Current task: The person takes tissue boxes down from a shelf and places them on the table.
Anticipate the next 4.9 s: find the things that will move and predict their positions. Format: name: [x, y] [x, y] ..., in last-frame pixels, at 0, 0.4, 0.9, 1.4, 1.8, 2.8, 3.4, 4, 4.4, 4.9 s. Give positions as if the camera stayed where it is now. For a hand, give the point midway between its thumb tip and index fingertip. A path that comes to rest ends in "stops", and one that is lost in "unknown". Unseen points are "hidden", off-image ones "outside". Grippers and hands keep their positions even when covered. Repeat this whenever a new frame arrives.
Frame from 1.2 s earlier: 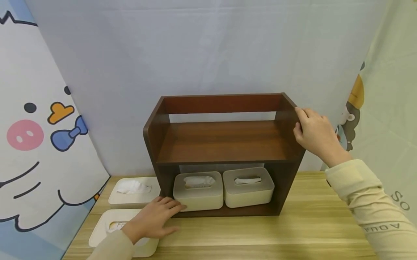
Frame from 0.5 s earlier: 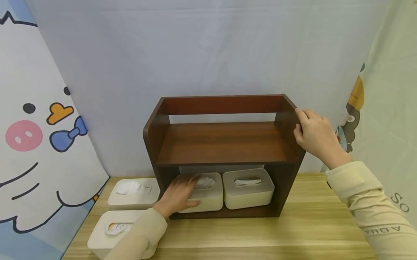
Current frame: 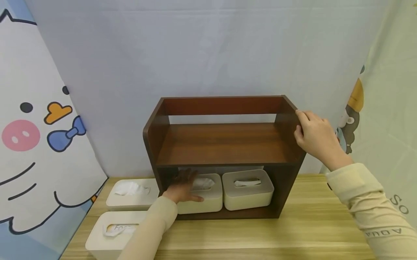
cream tissue box: [198, 193] [198, 193] [198, 193] [199, 195] [199, 196] [200, 220] [196, 235] [195, 239] stops
left hand: [198, 182] [198, 183] [198, 186] [198, 188] [198, 189] [201, 213] [197, 229] [194, 233] [194, 233] [203, 218]

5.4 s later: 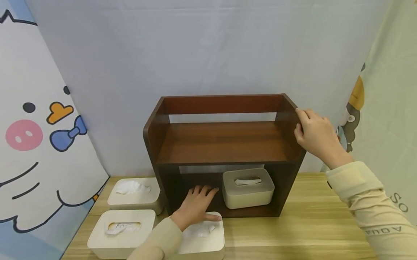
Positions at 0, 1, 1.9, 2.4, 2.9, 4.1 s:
left hand: [216, 199] [234, 178] [236, 184] [233, 186] [238, 186] [241, 188]

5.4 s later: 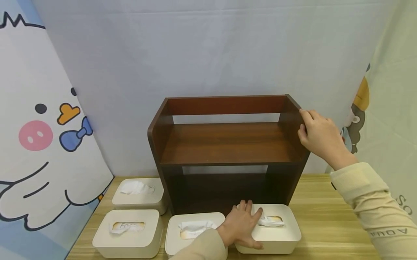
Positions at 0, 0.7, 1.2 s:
cream tissue box: [268, 227] [270, 236] [270, 236]
left hand: [257, 222] [259, 230] [259, 231]

